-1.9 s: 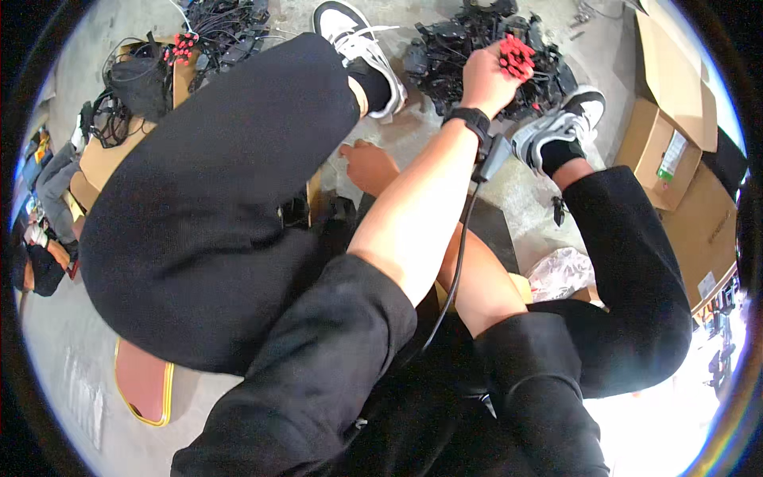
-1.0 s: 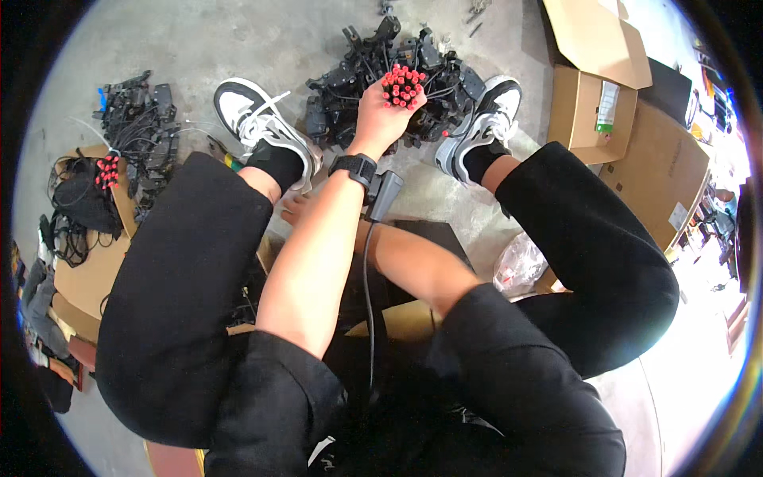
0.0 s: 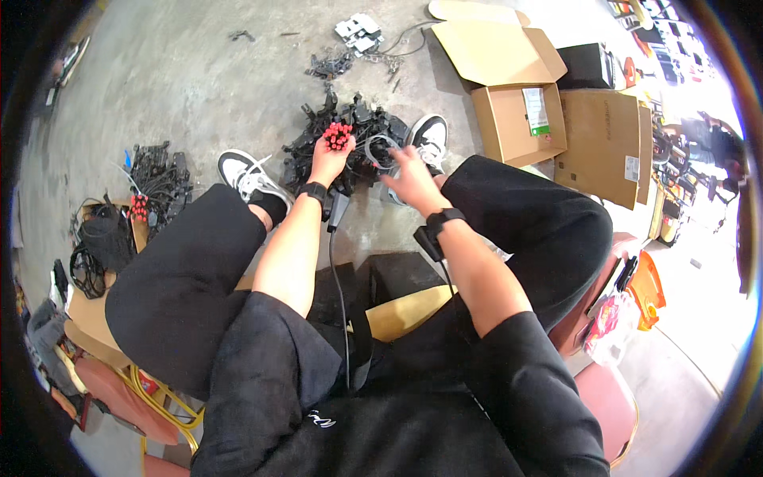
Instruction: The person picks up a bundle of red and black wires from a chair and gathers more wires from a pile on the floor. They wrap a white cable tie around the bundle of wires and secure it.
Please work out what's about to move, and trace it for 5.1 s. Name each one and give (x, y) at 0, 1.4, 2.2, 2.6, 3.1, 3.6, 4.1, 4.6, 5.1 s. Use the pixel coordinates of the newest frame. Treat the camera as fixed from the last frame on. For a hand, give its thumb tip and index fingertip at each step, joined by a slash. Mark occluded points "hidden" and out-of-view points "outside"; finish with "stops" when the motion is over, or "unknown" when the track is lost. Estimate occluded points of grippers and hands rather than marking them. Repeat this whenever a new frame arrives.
white cable tie: (373, 138) (360, 106) (365, 111) (361, 121) (373, 126) (367, 121) (379, 126) (370, 122) (376, 112)
left hand: (353, 137)/(352, 141) (349, 134)/(352, 135) (350, 132)/(351, 130) (354, 132)/(353, 130) (355, 134)/(353, 133) (351, 138)/(349, 132) (338, 125)/(344, 129) stops
right hand: (386, 177)/(390, 151) (358, 136)/(356, 135) (355, 139)/(353, 133) (360, 136)/(354, 131) (357, 145)/(356, 138) (355, 141)/(355, 133) (365, 151)/(360, 142) (345, 154)/(349, 144) (355, 138)/(358, 136)

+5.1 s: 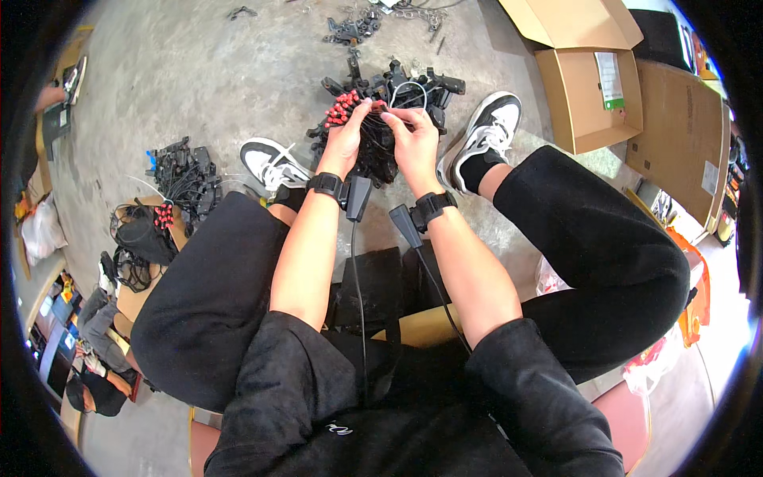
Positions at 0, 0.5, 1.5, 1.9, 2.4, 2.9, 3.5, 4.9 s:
white cable tie: (411, 83) (435, 84) (396, 80) (392, 75) (386, 83) (406, 107) (344, 103) (364, 99)
left hand: (366, 101)/(376, 104) (369, 101)/(382, 108) (375, 102)/(377, 102) (375, 105)/(377, 106) (379, 104)/(381, 107) (388, 105)/(381, 109) (382, 107)/(376, 99) (389, 116)/(384, 105)
right hand: (387, 117)/(391, 113) (423, 110)/(421, 109) (380, 114)/(384, 108) (381, 117)/(384, 111) (393, 122)/(384, 116) (429, 97)/(422, 87) (373, 104)/(370, 103) (381, 95)/(381, 100)

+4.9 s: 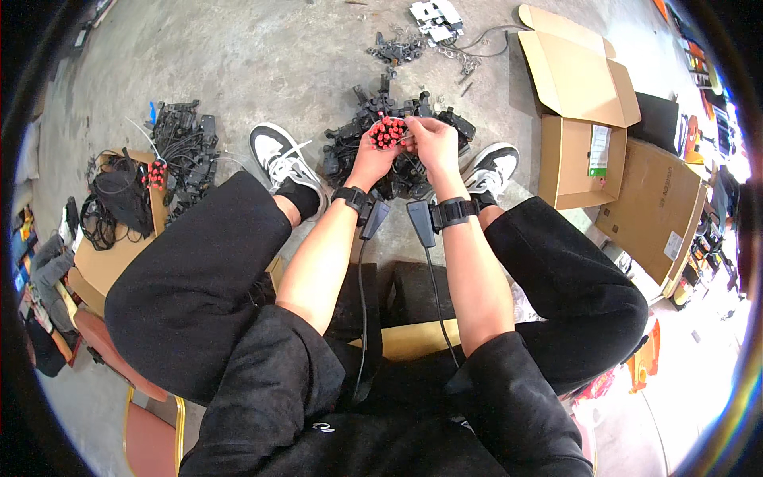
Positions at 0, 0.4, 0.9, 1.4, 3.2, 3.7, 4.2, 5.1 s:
white cable tie: (391, 118) (398, 137) (390, 147) (384, 158) (401, 127) (399, 139) (389, 134) (388, 136)
left hand: (407, 140)/(405, 128) (404, 136)/(400, 133) (403, 136)/(390, 115) (404, 147)/(397, 128) (400, 159)/(401, 140) (402, 148)/(398, 136) (389, 143)/(387, 136) (388, 144)/(387, 134)
right hand: (409, 119)/(405, 123) (403, 127)/(402, 134) (404, 133)/(405, 126) (397, 146)/(398, 135) (403, 156)/(396, 142) (403, 154)/(397, 141) (397, 154)/(395, 142) (391, 151)/(394, 143)

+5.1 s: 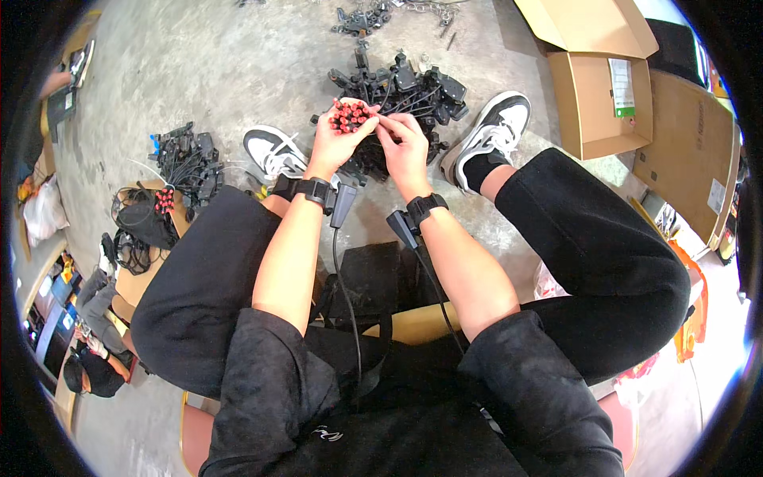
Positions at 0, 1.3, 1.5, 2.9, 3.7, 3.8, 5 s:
white cable tie: (372, 111) (369, 121) (367, 119) (374, 114) (390, 114) (395, 113) (404, 121)
left hand: (374, 119)/(371, 109) (367, 104)/(369, 103) (365, 101)/(366, 101) (365, 97)/(367, 95) (380, 106)/(378, 98) (381, 104)/(377, 97) (395, 118)/(386, 108)
right hand: (379, 126)/(380, 116) (376, 124)/(377, 116) (372, 124)/(374, 116) (380, 102)/(377, 95) (393, 85)/(392, 83) (399, 90)/(398, 85) (409, 114)/(411, 112)

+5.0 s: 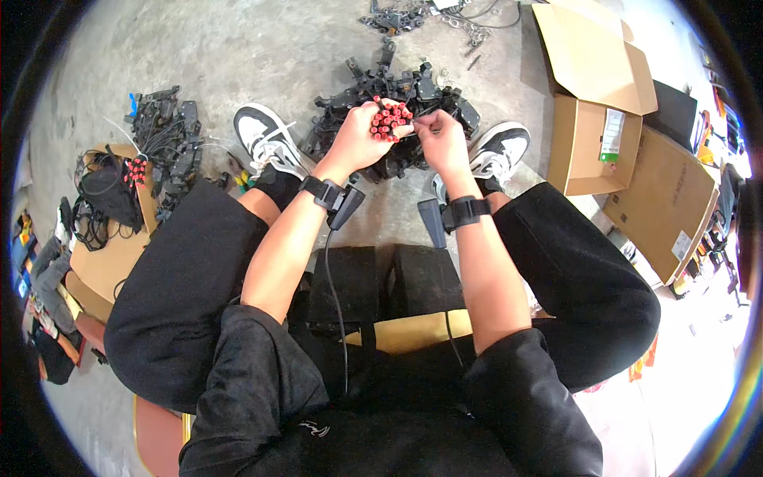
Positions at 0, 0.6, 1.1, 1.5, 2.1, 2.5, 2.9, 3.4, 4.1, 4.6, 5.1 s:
bundle of black wires with red connectors: (391, 119) (388, 120) (409, 111) (395, 102) (403, 56) (396, 82) (380, 85) (360, 114) (354, 106) (353, 102) (347, 104)
white cable tie: (411, 131) (402, 139) (436, 106) (396, 129) (430, 102) (486, 133) (400, 134) (373, 144) (371, 132) (360, 117) (364, 131)
single black wire with switch module: hidden hidden (427, 162) (427, 162) (427, 162) (427, 162) (427, 162) (440, 141) (437, 152) hidden hidden
left hand: (408, 128)/(401, 116) (401, 124)/(396, 112) (434, 118)/(431, 102) (411, 102)/(403, 91) (454, 43)/(426, 10) unknown
right hand: (418, 126)/(420, 124) (410, 141)/(416, 146) (436, 108)/(440, 109) (389, 136)/(388, 140) (431, 137)/(416, 129) (606, 115)/(583, 95) (464, 111)/(460, 120) (455, 99)/(463, 104) (377, 142)/(373, 134) (354, 127)/(358, 105) (362, 121)/(366, 105)

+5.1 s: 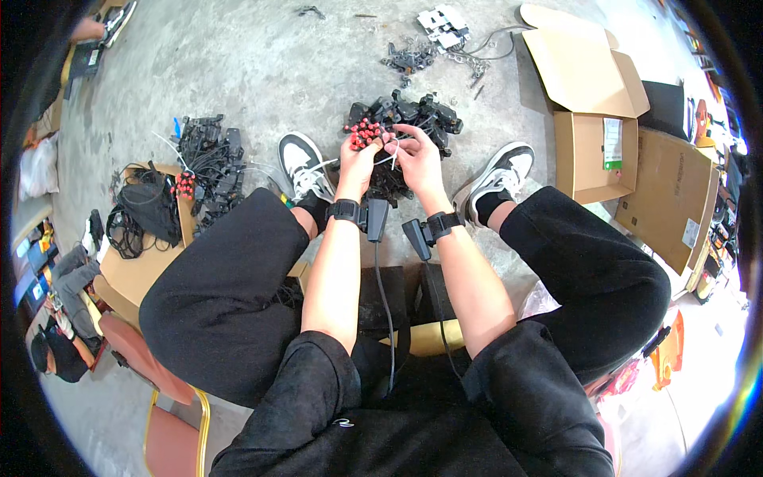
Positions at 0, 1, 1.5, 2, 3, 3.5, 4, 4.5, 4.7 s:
left hand: (382, 139)/(383, 130) (386, 136)/(381, 129) (390, 134)/(386, 130) (387, 135)/(382, 127) (396, 142)/(389, 129) (402, 137)/(394, 125) (396, 126)/(391, 125) (389, 118)/(389, 122) (389, 116)/(390, 121)
right hand: (390, 147)/(392, 133) (393, 145)/(391, 135) (395, 149)/(393, 141) (396, 135)/(389, 130) (394, 140)/(392, 129) (394, 133)/(394, 122) (413, 127)/(421, 141) (402, 172)/(407, 189) (404, 179)/(408, 197)

